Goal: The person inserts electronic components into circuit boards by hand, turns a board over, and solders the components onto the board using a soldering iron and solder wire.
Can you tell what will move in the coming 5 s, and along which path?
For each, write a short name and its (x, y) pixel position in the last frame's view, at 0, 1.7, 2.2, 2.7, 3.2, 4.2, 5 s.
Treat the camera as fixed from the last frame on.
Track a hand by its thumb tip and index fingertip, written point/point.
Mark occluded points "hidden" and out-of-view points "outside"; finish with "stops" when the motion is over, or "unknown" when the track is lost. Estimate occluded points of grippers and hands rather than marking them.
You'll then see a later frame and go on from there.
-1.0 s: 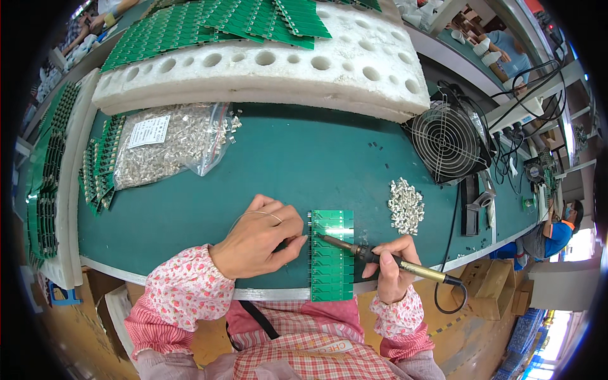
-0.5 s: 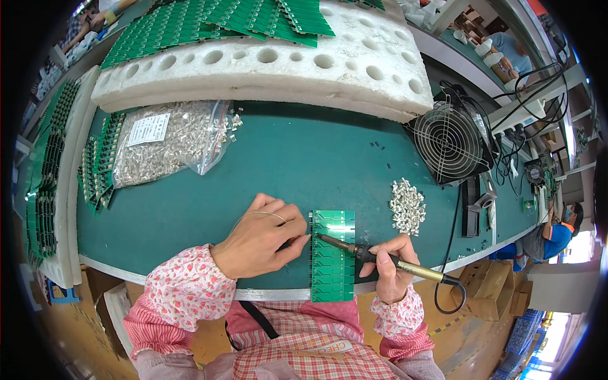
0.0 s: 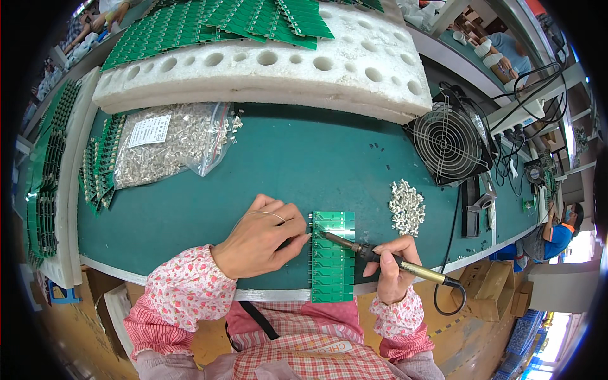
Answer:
soldering iron: (386, 258) (386, 268) (385, 268) (384, 266) (383, 265) (365, 274) (382, 252)
solder wire: (268, 213) (274, 221) (276, 221) (276, 220) (272, 217) (285, 282) (216, 258)
green circuit board panel: (333, 256) (333, 256) (333, 256) (333, 256) (333, 256) (330, 257) (330, 244)
left hand: (304, 240)/(298, 237) (304, 251)/(302, 243) (304, 251)/(302, 243) (306, 249)/(302, 243) (304, 245)/(300, 239) (313, 288)/(305, 290) (292, 272)/(276, 276)
right hand: (382, 250)/(380, 251) (377, 257)/(377, 259) (374, 259)/(377, 260) (377, 255)/(378, 259) (376, 255)/(376, 258) (345, 286)/(350, 279) (346, 267)/(369, 236)

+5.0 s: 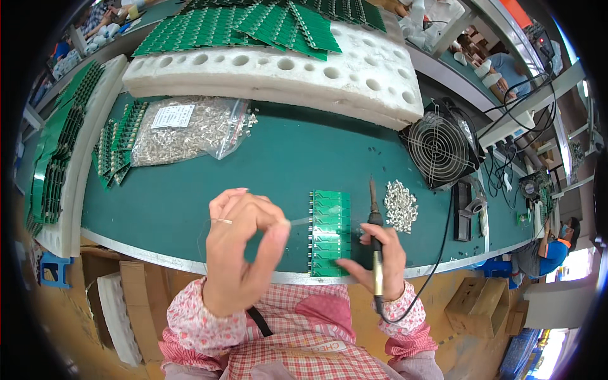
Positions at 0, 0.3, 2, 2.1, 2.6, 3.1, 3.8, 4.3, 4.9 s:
soldering iron: (377, 245) (393, 246) (381, 253) (382, 253) (383, 251) (382, 251) (389, 256) (384, 260) (381, 261)
solder wire: (231, 222) (251, 218) (253, 226) (253, 226) (253, 225) (256, 225) (250, 225) (255, 230) (257, 230)
left hand: (297, 240)/(283, 244) (288, 226)/(280, 233) (295, 241)/(284, 250) (296, 241)/(284, 250) (295, 240)/(287, 245) (297, 240)/(290, 245) (291, 243)/(284, 248) (297, 249)/(286, 255) (299, 247)/(290, 252)
right hand: (343, 259)/(365, 228) (388, 240)/(389, 234) (374, 247)/(375, 247) (373, 247)/(374, 247) (379, 245)/(377, 245) (375, 243)/(374, 244) (387, 250)/(383, 250) (380, 254)/(378, 254) (373, 255)/(373, 255)

